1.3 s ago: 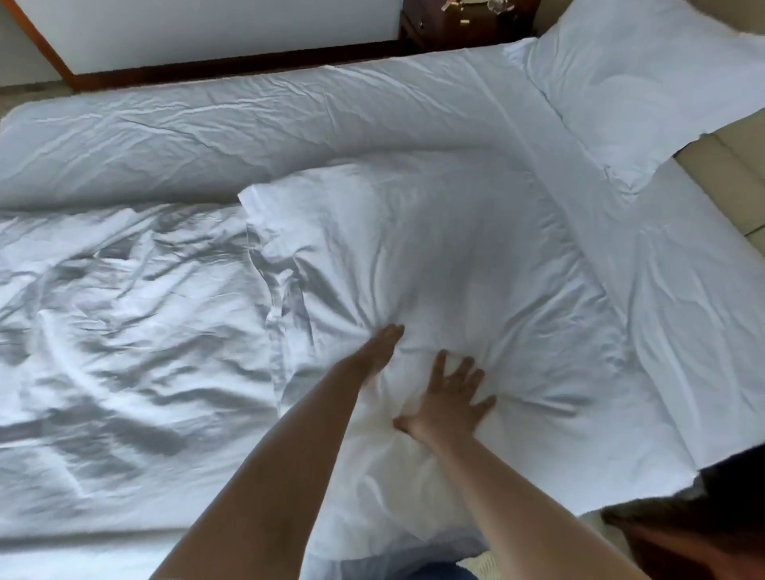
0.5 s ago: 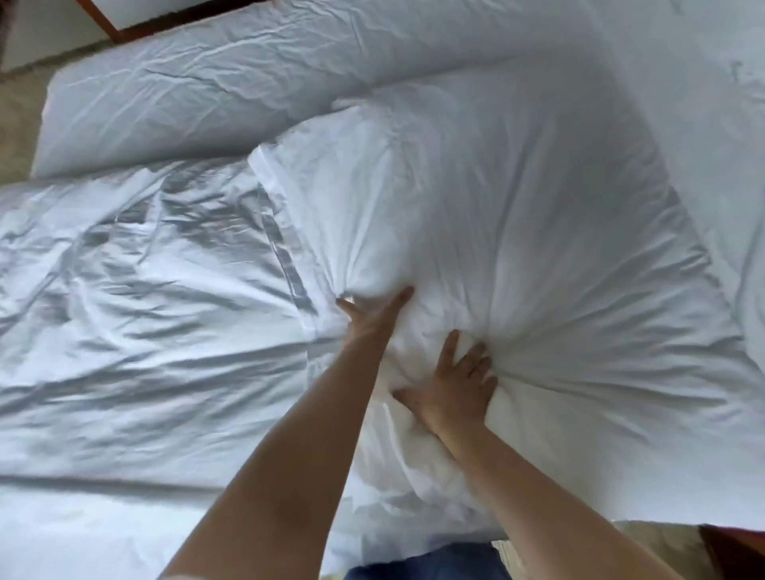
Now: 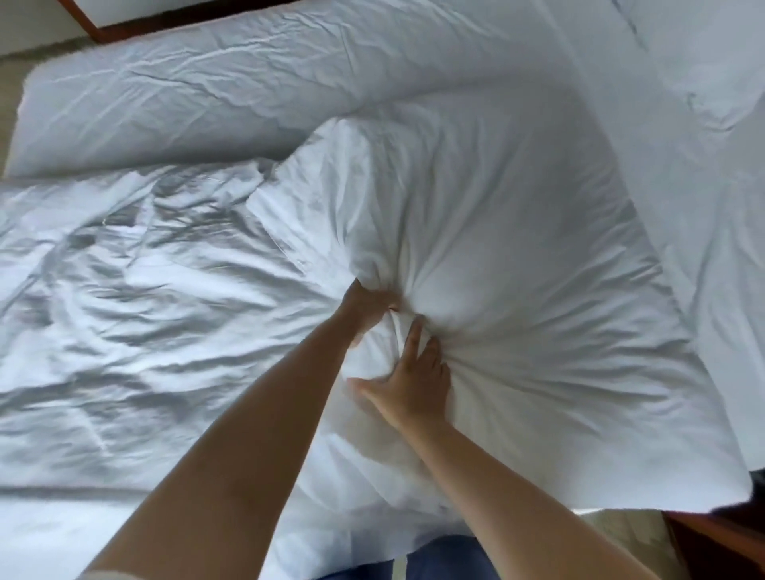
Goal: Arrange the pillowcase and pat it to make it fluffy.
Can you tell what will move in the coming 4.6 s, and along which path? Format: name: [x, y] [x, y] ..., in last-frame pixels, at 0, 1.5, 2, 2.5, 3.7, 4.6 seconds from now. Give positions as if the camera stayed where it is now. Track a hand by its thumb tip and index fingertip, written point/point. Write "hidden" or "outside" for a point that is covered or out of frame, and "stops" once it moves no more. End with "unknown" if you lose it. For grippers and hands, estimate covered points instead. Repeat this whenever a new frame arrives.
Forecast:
white duvet: [335, 323] [227, 353] [215, 367] [195, 430] [217, 362] [260, 308]
left hand: [396, 305]/[388, 300] [286, 326]/[289, 302] [252, 464]/[266, 446] [193, 506]/[152, 476] [225, 335]/[239, 316] [228, 257]/[239, 263]
right hand: [349, 378]/[424, 318] [273, 418]/[310, 355] [315, 527]/[302, 428] [321, 520]/[314, 460] [270, 390]/[286, 379] [314, 281]/[331, 247]

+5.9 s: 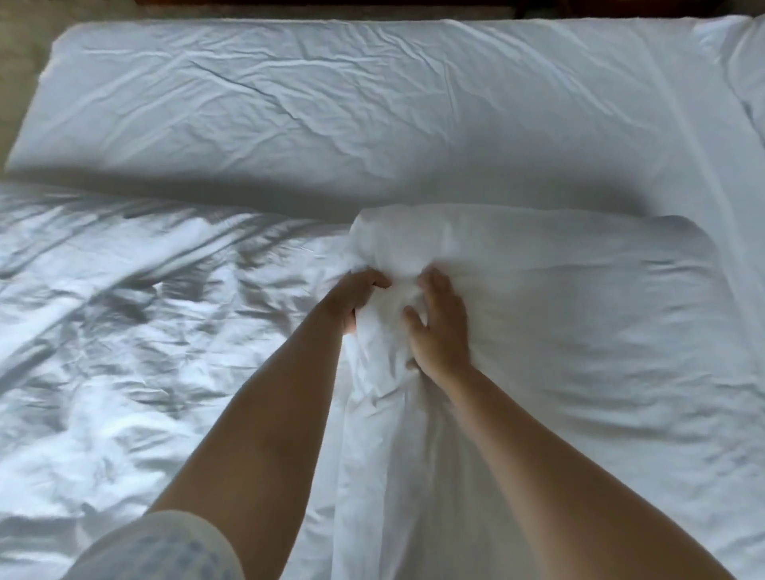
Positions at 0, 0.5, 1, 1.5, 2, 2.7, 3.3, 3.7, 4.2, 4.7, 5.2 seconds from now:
white duvet: [359, 389] [361, 442] [359, 538] outside outside [374, 323] [374, 323] [374, 323] outside outside outside
left hand: [393, 286]/[391, 282] [365, 417]/[378, 422] outside outside outside outside outside outside outside outside outside
right hand: [410, 306]/[420, 276] [406, 411]/[411, 371] outside/[410, 563] outside outside outside outside outside outside outside outside

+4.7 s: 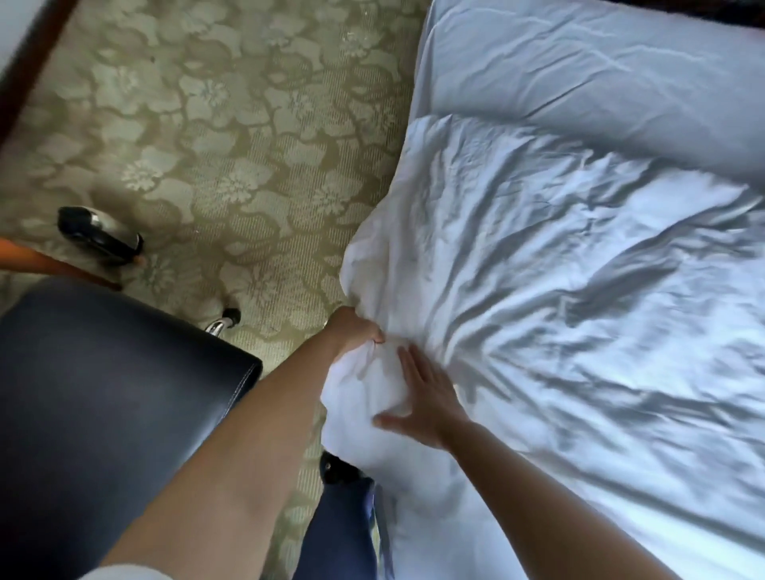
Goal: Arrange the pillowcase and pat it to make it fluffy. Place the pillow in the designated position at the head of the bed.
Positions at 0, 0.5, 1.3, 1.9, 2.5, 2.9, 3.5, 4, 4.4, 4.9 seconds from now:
white duvet: [586, 335] outside outside outside outside outside outside outside outside outside
left hand: [383, 342]/[371, 327] outside/[754, 320] outside outside outside outside outside outside outside outside
right hand: [374, 414]/[402, 343] [733, 387]/[735, 359] outside outside outside outside outside outside outside outside

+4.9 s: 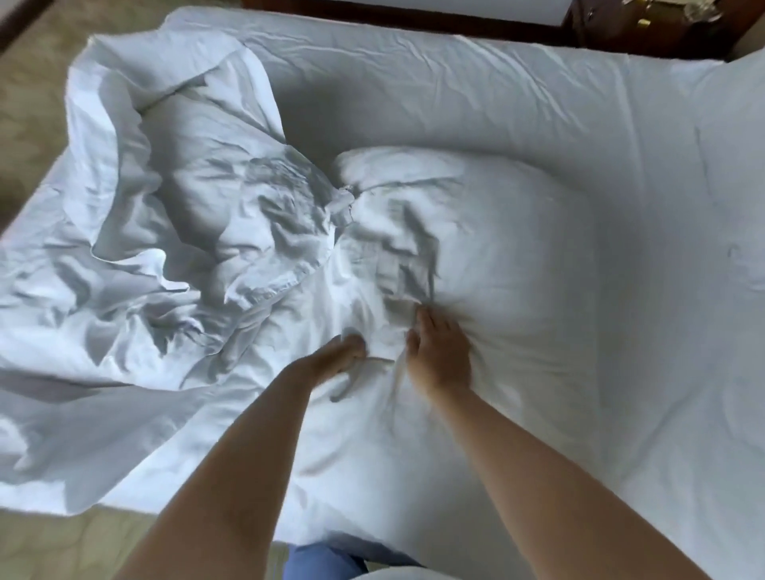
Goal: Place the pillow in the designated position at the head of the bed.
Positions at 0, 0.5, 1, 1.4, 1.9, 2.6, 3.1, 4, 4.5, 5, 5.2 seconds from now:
white duvet: [329, 311] [328, 316] [327, 308] [341, 280] [363, 267] [341, 323] [340, 362] [280, 312] [266, 274] [298, 266] [305, 260]
left hand: [368, 354]/[364, 354] [344, 413]/[344, 412] [353, 325]/[353, 312] [397, 249]/[388, 257] [407, 240]/[413, 249] [391, 395]/[374, 368] [371, 431]/[357, 428] [137, 258]/[138, 276] [174, 188]/[140, 170] [214, 186]/[190, 148] [195, 173]/[182, 137]
right hand: [414, 338]/[419, 323] [410, 320]/[412, 306] [416, 302]/[417, 286] [429, 243]/[436, 231] [442, 240]/[445, 227] [420, 351]/[425, 318] [409, 423]/[395, 394] [190, 290]/[215, 278] [164, 270]/[160, 289] [287, 230]/[347, 267] [275, 222]/[305, 243]

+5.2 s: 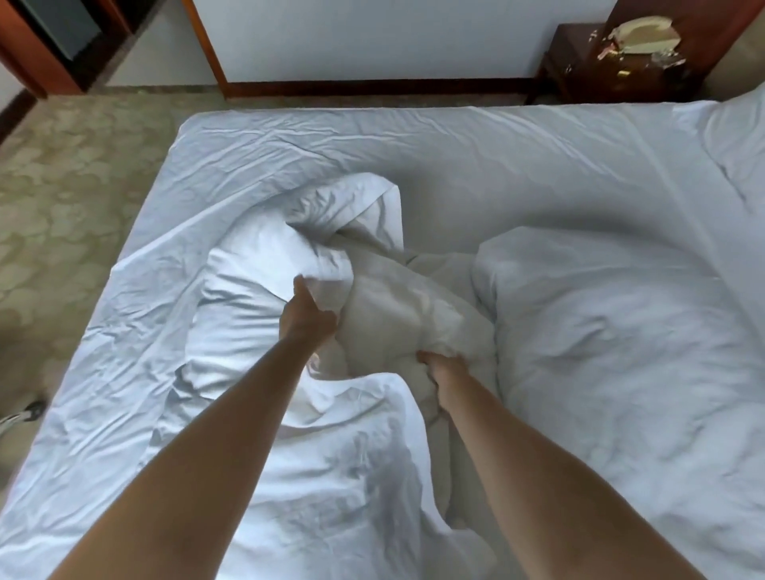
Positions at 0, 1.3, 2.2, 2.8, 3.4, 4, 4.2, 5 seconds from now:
white duvet: [466, 389] [464, 387] [521, 483] outside outside outside [437, 572] outside
left hand: [327, 315]/[299, 277] [361, 304]/[304, 270] [370, 490]/[366, 430] outside outside outside/[233, 547] [212, 575]/[252, 508] outside
right hand: [411, 347]/[432, 358] [381, 331]/[375, 336] [433, 483]/[449, 478] outside outside outside/[355, 544] [341, 548]/[360, 542] outside

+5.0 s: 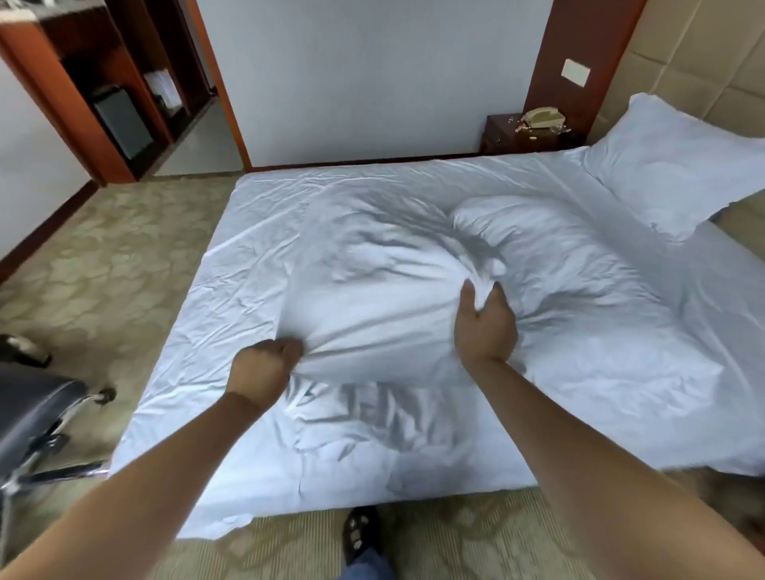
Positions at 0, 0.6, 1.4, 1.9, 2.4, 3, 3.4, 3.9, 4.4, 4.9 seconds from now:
white duvet: [478, 311] [468, 324] [455, 307] [451, 302] [490, 303] [492, 305] [479, 292] [473, 281] [451, 276] [452, 264]
left hand: [281, 368]/[287, 364] [307, 458]/[311, 391] [324, 381]/[338, 364] [322, 378]/[344, 344] [392, 395]/[415, 365] [393, 347]/[409, 341] [405, 300]/[420, 288] [424, 266]/[442, 250] [403, 246]/[403, 230] [428, 229]/[428, 229]
right hand: [467, 289]/[488, 286] [420, 403]/[471, 416] [411, 363]/[452, 375] [406, 323]/[422, 322] [484, 319]/[495, 300] [476, 321]/[489, 313] [471, 286]/[488, 275] [463, 258]/[493, 251] [425, 245]/[422, 250] [425, 241]/[425, 242]

